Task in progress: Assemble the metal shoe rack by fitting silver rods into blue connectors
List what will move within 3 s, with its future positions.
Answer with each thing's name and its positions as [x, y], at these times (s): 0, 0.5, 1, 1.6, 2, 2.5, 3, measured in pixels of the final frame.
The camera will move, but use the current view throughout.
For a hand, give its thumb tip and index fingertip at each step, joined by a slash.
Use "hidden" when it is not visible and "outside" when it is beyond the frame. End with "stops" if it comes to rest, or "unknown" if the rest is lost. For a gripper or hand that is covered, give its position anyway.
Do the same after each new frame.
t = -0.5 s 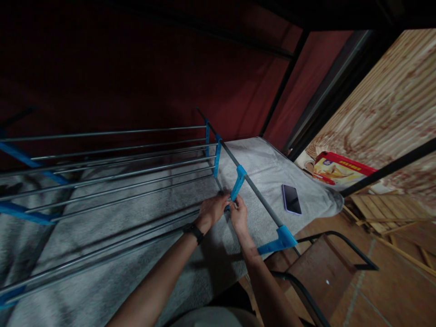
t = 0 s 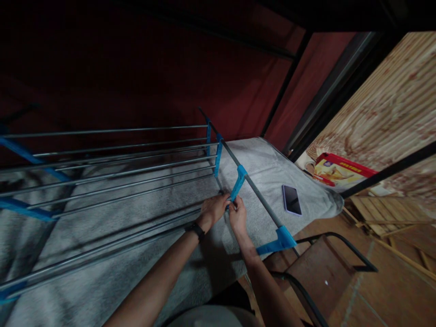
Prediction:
silver metal rod: [140, 243] [146, 237] [144, 239] [144, 241] [141, 242] [154, 237] [157, 235]
left hand: [228, 202]/[231, 198] [208, 230]/[217, 219] [212, 215]/[219, 209] [214, 213]/[220, 209] [214, 214]/[220, 209] [217, 217]/[219, 212] [211, 220]/[217, 218]
right hand: [230, 204]/[229, 195] [229, 214]/[230, 203] [230, 216]/[231, 202] [229, 217]/[231, 201] [228, 218]/[231, 202] [228, 218]/[231, 204] [226, 218]/[232, 206]

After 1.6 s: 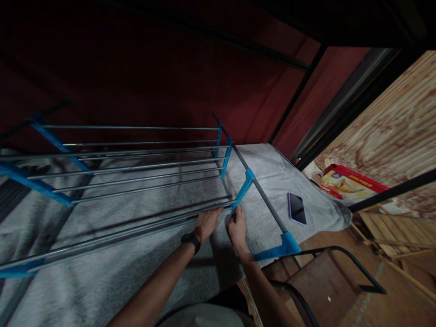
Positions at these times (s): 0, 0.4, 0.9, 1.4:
silver metal rod: [150, 234] [147, 235] [158, 232] [159, 231]
left hand: [218, 214]/[224, 210] [219, 214]/[224, 210] [221, 218]/[223, 213] [215, 220]/[220, 218]

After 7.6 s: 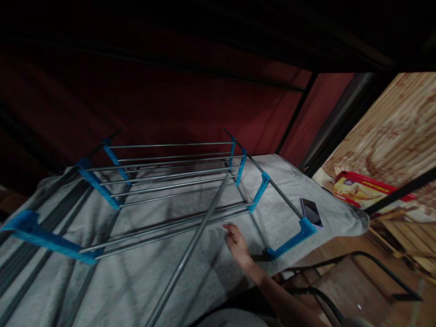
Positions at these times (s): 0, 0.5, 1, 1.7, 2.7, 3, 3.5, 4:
silver metal rod: hidden [195, 273] [195, 234] [176, 206] [184, 185] [185, 188] [182, 189] [173, 195]
metal shoe rack with blue connectors: [181, 191] [181, 191] [181, 191] [181, 191] [183, 181] [186, 182] [184, 184] [179, 188]
right hand: [227, 237]/[223, 229] [248, 206]/[243, 205] [242, 193]/[240, 195] [248, 201]/[249, 199] [260, 193]/[263, 181] [260, 193]/[263, 179] [258, 194]/[264, 180] [255, 213]/[264, 200]

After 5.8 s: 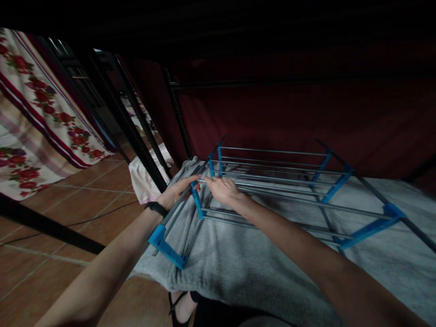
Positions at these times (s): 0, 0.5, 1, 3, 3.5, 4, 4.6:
right hand: [211, 184]/[204, 181] [209, 189]/[202, 184] [207, 192]/[201, 188] [245, 198]/[243, 192] [250, 198]/[251, 196] [252, 198]/[252, 197] [287, 201]/[291, 205]

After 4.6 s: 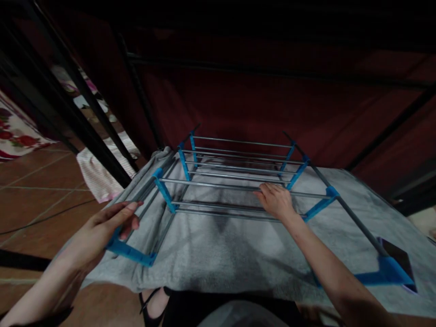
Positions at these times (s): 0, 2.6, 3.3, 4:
silver metal rod: [240, 188] [248, 186] stops
metal shoe rack with blue connectors: [240, 182] [257, 178] [259, 176] [261, 175]
left hand: [142, 207]/[141, 210] [234, 207]/[248, 187] [306, 195]/[306, 191] [304, 193]/[309, 192]
right hand: [256, 191]/[260, 194] [288, 198]/[282, 187] unknown

